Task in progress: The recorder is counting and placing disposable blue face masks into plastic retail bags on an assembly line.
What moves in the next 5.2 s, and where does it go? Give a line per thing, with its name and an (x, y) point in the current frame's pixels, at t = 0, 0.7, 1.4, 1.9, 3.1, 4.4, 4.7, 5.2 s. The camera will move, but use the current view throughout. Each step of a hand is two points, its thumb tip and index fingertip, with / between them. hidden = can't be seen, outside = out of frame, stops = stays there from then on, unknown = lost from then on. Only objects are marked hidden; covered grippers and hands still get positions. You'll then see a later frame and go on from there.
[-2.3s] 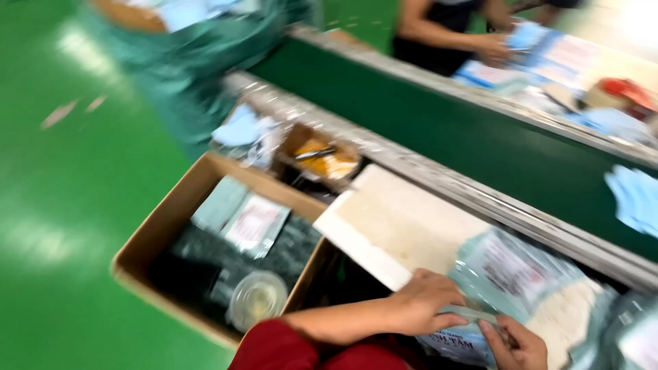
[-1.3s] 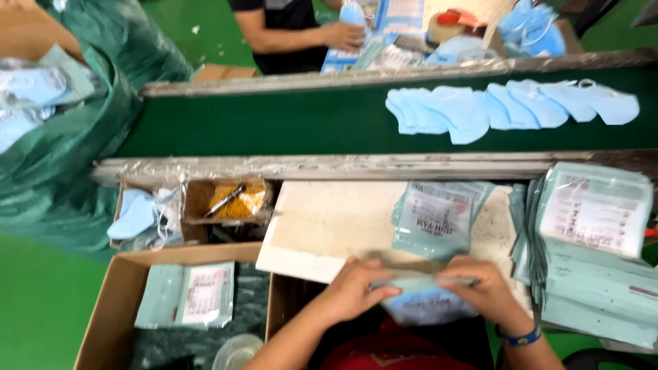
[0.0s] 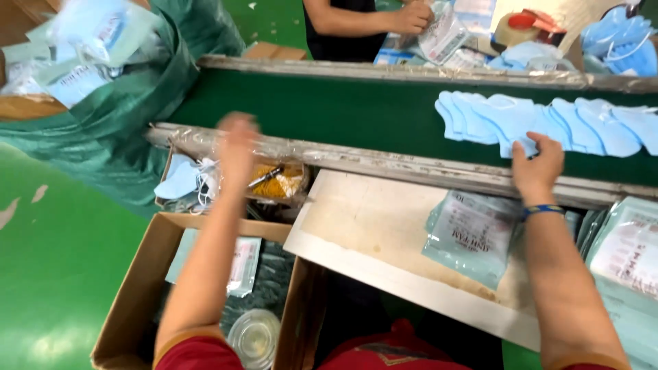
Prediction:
stack of blue face masks: (488, 120) (517, 114) (395, 257) (408, 254) (429, 259) (484, 324) (477, 322) (467, 285)
printed plastic retail bag: (472, 233) (472, 233) (472, 233) (472, 233) (472, 233) (487, 223) (482, 220) (499, 232)
left hand: (244, 126)/(252, 126) (507, 131)/(483, 105) (393, 267)/(388, 229) (400, 273)/(393, 236) (397, 265)/(398, 251) (439, 309)/(445, 298) (435, 305)/(440, 298) (421, 271)/(430, 262)
right hand: (514, 147)/(525, 139) (516, 139)/(534, 130) (398, 268)/(412, 224) (413, 285)/(414, 262) (409, 278)/(418, 262) (464, 251)/(466, 247) (457, 250)/(457, 244) (446, 257)/(445, 248)

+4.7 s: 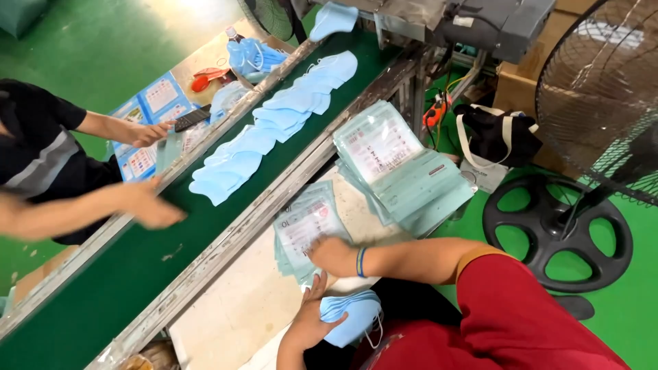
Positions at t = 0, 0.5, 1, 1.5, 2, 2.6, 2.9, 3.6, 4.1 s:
stack of blue face masks: (350, 317) (315, 315) (291, 284) (353, 326) (336, 329) (339, 324) (264, 301) hidden hidden
printed plastic retail bag: (309, 230) (316, 234) (306, 248) (343, 317) (331, 325) (333, 320) (259, 295) hidden hidden
stack of blue face masks: hidden hidden (299, 123) (299, 123) (299, 123) (299, 123) (299, 123) (299, 123) (275, 139)
left hand: (346, 318)/(345, 307) (305, 316)/(307, 300) (299, 304)/(297, 287) (319, 326)/(309, 319) (305, 321)/(300, 315) (309, 330)/(306, 327) (216, 336)/(217, 321) (268, 328)/(255, 320) (272, 335)/(260, 330)
right hand: (322, 263)/(318, 258) (312, 284)/(305, 278) (302, 297)/(282, 276) (329, 304)/(324, 300) (327, 301)/(324, 299) (332, 279)/(330, 276) (326, 237)/(322, 239) (283, 178)/(284, 150) (281, 126)/(303, 123)

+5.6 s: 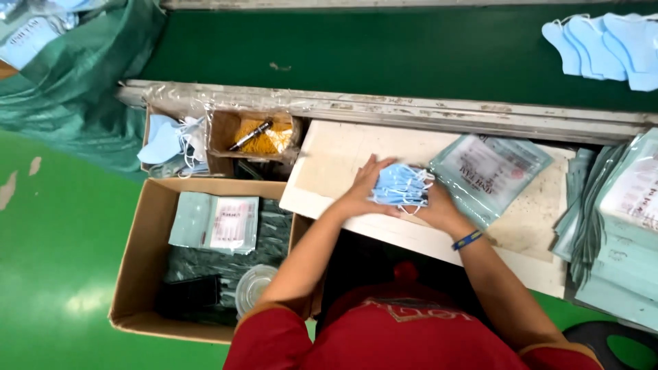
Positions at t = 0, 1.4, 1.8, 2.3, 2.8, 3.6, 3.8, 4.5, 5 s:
stack of blue face masks: (401, 187) (407, 216) (418, 228) (440, 199) (388, 208) (451, 240) (432, 208) (429, 187) (453, 196)
printed plastic retail bag: (488, 175) (488, 175) (488, 175) (488, 175) (493, 166) (499, 167) (489, 172) (475, 171) (468, 193)
left hand: (397, 219)/(397, 165) (402, 230)/(400, 188) (409, 222)/(413, 198) (409, 242)/(404, 188) (381, 212)/(387, 193) (440, 241)/(445, 225) (424, 215)/(434, 193) (426, 209)/(426, 200) (439, 215)/(451, 208)
right hand: (401, 208)/(408, 172) (410, 215)/(413, 195) (422, 218)/(427, 204) (429, 225)/(428, 202) (469, 206)/(472, 205) (481, 178)/(468, 173) (473, 191)/(462, 185) (435, 216)/(440, 182) (425, 238)/(420, 210)

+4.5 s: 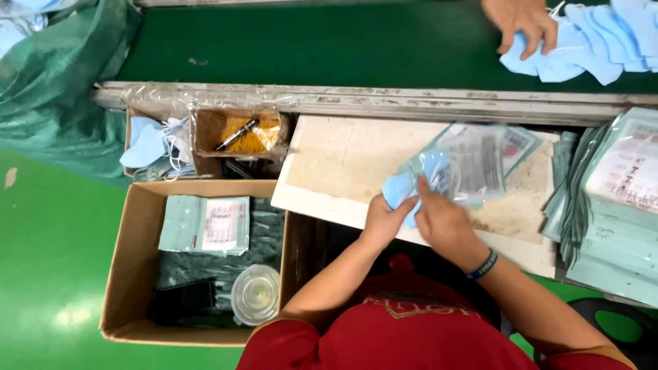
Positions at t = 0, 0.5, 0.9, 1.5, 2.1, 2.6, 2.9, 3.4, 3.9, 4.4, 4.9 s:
stack of blue face masks: (415, 183) (442, 188) (441, 245) (438, 243) (442, 238) (437, 238) (396, 210) hidden hidden hidden hidden
printed plastic retail bag: (460, 164) (449, 192) (434, 246) (430, 238) (436, 239) (428, 239) (389, 213) hidden hidden hidden outside
stack of blue face masks: hidden hidden hidden hidden hidden hidden hidden hidden (629, 10) (590, 32) (403, 63)
left hand: (414, 205)/(413, 196) (426, 210)/(438, 202) (432, 258)/(438, 251) (426, 242)/(423, 222) (422, 233)/(416, 226) (413, 232)/(407, 223) (366, 172)/(375, 168) (294, 137)/(292, 128) (358, 180)/(347, 161) (364, 184)/(353, 166) (387, 81)/(351, 84)
right hand: (423, 211)/(426, 176) (415, 233)/(408, 206) (435, 248)/(428, 211) (460, 203)/(462, 203) (470, 206)/(470, 205) (469, 197)/(469, 191) (493, 149)/(490, 149) (468, 192)/(459, 198) (490, 139)/(484, 113) (628, 36)/(637, 36) (439, 71)/(446, 63)

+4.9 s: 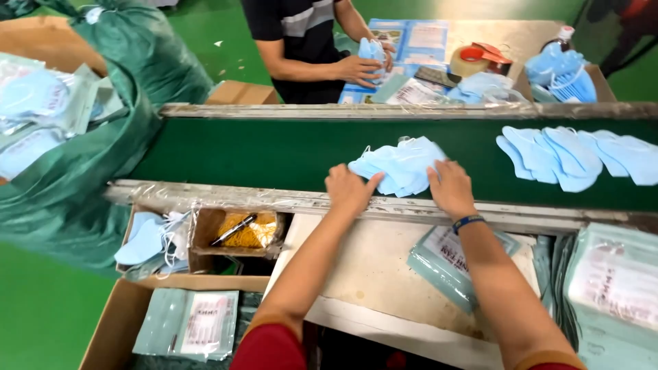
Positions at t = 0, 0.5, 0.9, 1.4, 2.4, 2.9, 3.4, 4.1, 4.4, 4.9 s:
stack of blue face masks: (399, 165) (426, 154) (389, 271) (387, 280) (392, 289) (406, 274) (396, 318) (429, 300) (398, 280) (432, 307)
printed plastic retail bag: (452, 261) (452, 261) (452, 261) (452, 261) (452, 261) (452, 261) (459, 246) (465, 246) (473, 254) (423, 310)
left hand: (384, 177)/(352, 176) (444, 187)/(404, 129) (382, 291)/(384, 245) (381, 288)/(382, 262) (400, 294)/(395, 266) (384, 316)/(378, 250) (384, 316)/(398, 278) (419, 301)/(425, 279) (398, 271)/(399, 258) (419, 308)/(429, 307)
right hand: (429, 170)/(435, 164) (436, 177)/(428, 171) (402, 288)/(400, 256) (396, 311)/(395, 281) (402, 289)/(404, 274) (413, 302)/(402, 287) (439, 277)/(439, 275) (448, 245)/(436, 243) (430, 257)/(426, 248) (393, 329)/(393, 305)

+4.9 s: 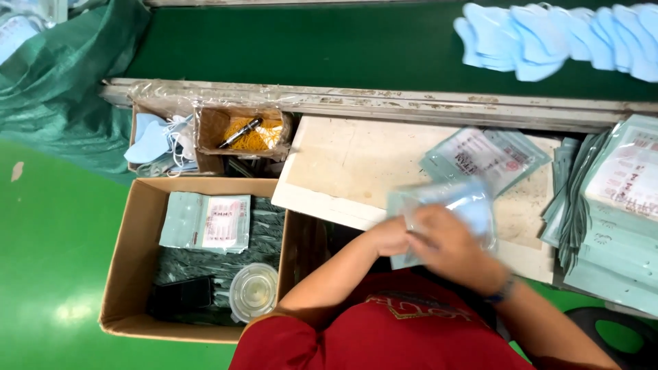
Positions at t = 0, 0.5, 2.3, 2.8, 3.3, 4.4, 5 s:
stack of blue face masks: (458, 216) (446, 247) (411, 235) (419, 241) outside hidden hidden
printed plastic retail bag: (442, 220) (444, 234) (414, 226) (422, 232) outside hidden hidden
stack of blue face masks: hidden hidden hidden hidden hidden (615, 30) (568, 24)
left hand: (437, 219)/(447, 217) (430, 222)/(426, 192) (427, 221)/(422, 212) (418, 230)/(408, 221) (118, 47)/(136, 55) (357, 182)/(349, 169) (403, 136)/(397, 115)
right hand: (409, 238)/(410, 216) (444, 218)/(442, 214) unknown

